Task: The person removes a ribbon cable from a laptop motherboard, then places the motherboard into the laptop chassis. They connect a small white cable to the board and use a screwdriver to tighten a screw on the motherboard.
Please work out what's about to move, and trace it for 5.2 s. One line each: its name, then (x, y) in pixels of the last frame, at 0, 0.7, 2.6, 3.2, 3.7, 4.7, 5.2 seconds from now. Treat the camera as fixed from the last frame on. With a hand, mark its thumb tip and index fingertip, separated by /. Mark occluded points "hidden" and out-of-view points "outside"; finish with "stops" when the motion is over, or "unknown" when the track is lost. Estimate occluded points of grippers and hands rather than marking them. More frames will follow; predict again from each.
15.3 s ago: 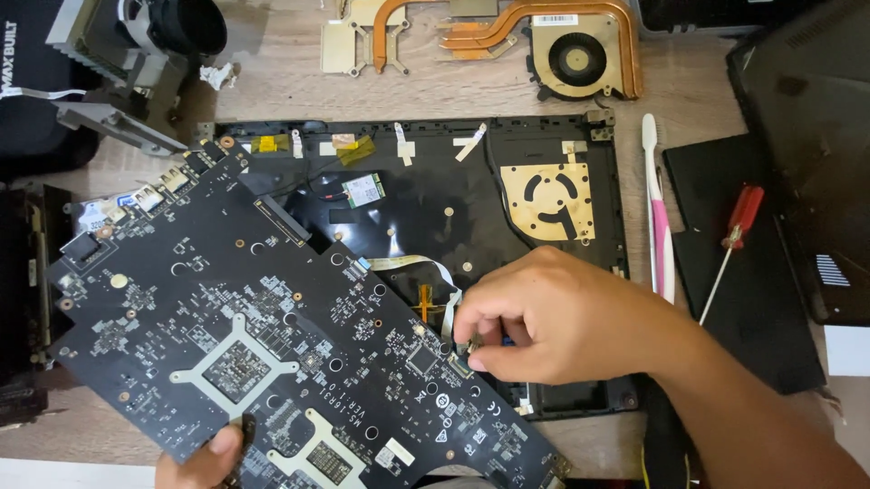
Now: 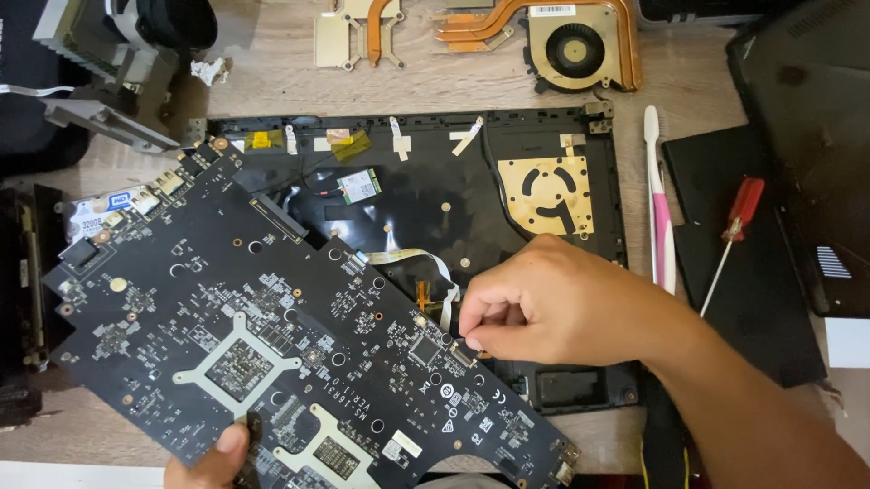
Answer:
short beige ribbon cable: (474, 346) (476, 349) (480, 341) (482, 344) (480, 340) (479, 335) (474, 321)
right hand: (470, 339)/(474, 353) (477, 342)/(485, 358) (503, 344)/(492, 351) (505, 344)/(499, 358) (503, 342)/(496, 349) (497, 342)/(480, 350) (484, 310)/(469, 324)

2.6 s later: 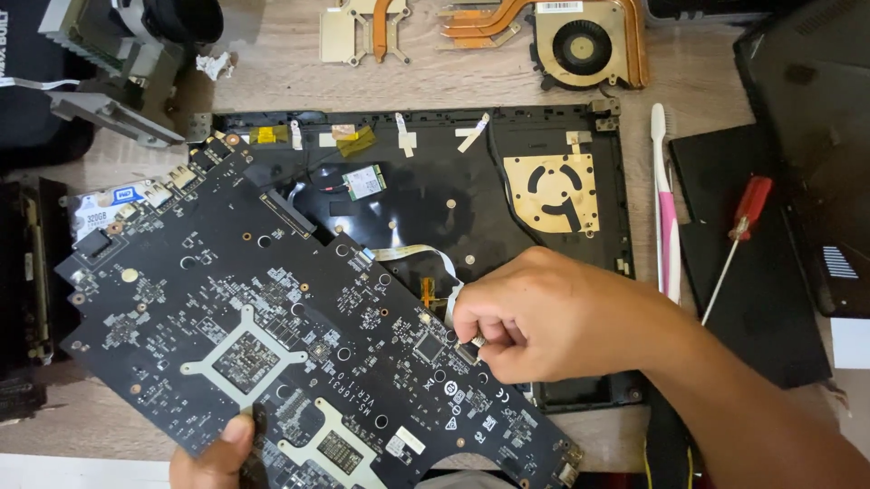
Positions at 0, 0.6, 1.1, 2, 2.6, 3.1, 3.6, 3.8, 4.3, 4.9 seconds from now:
black laptop motherboard: (295, 330) (303, 328) (295, 329) (292, 325) hidden hidden (315, 332) (313, 335) (410, 188) (368, 222)
short beige ribbon cable: (478, 342) (481, 345) (479, 341) (478, 335) (473, 321) (491, 320) stops
left hand: (243, 413)/(226, 404) (251, 409)/(242, 395) (245, 410)/(235, 406) (234, 416)/(235, 405) unknown
right hand: (499, 343)/(488, 350) (501, 344)/(494, 357) (499, 342)/(492, 348) (493, 341)/(476, 349) (480, 309)/(465, 323) (518, 250)/(506, 249) (534, 432)/(517, 366) (583, 383)/(541, 359) (598, 319)/(596, 288) (590, 304)/(592, 322)

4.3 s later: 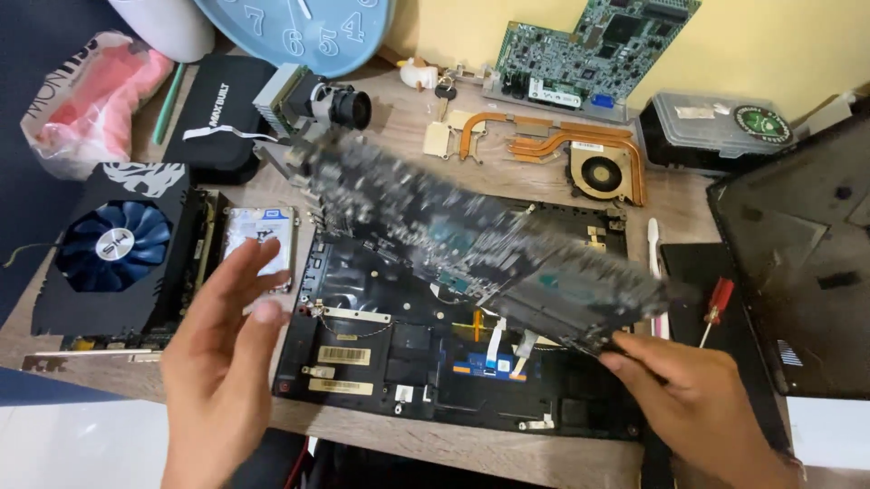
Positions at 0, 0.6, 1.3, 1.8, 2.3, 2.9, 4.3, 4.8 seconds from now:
black laptop motherboard: (476, 247) (455, 263) (446, 280) (456, 271) (450, 263) (449, 267) (445, 250) (442, 241)
left hand: (268, 304)/(255, 243) (286, 276)/(287, 240) (298, 314)/(295, 280) (315, 301)/(310, 272) (313, 289)/(308, 260) (310, 289)/(303, 261) (312, 275)/(307, 254) (318, 264)/(308, 238)
right hand: (613, 364)/(611, 342) (606, 355)/(605, 373) (593, 348)/(580, 314) (599, 336)/(586, 306) (585, 324)/(574, 292) (577, 324)/(561, 292) (583, 315)/(567, 290) (587, 318)/(574, 289)

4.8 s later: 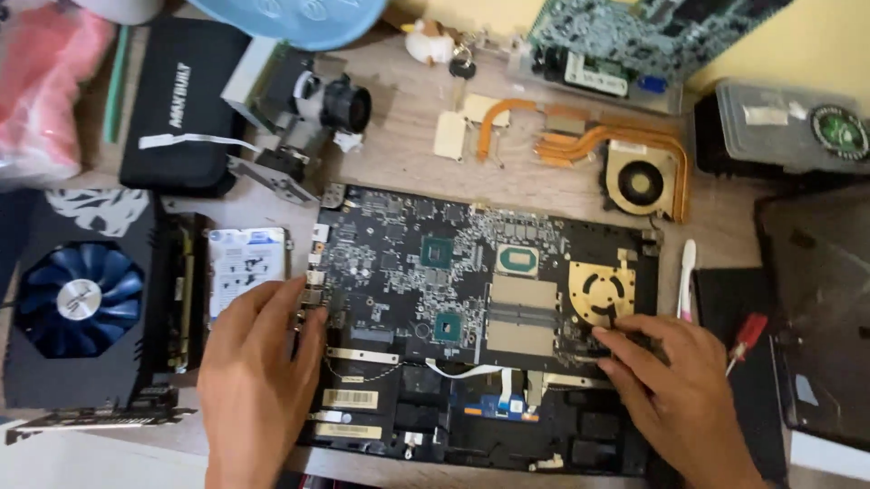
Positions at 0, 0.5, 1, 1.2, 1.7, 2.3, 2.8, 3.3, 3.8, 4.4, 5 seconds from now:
black laptop motherboard: (457, 278) (466, 274) (466, 275) (467, 275) (470, 275) (466, 283) (474, 282) (477, 280) (485, 281) (470, 303) (472, 302)
long white ribbon cable with blue tab: (459, 374) (459, 374) (477, 374) (478, 379) (487, 397) hidden hidden hidden hidden hidden (468, 405)
left hand: (319, 313)/(307, 283) (453, 375)/(455, 353) (468, 386)/(458, 368) (460, 389)/(469, 375) (481, 392)/(471, 387) (491, 384)/(498, 335) (516, 356)/(524, 310) (520, 350)/(531, 302) (527, 349)/(537, 303) (529, 382)/(534, 323) (488, 333)/(466, 245)
right hand: (607, 361)/(597, 330) (602, 375)/(596, 337) (600, 375)/(595, 338) (601, 375)/(596, 338) (601, 373)/(596, 340) (642, 388)/(655, 336) (652, 379)/(656, 342) (655, 375)/(655, 337) (627, 375)/(625, 328) (572, 403)/(568, 354) (521, 361)/(531, 281)

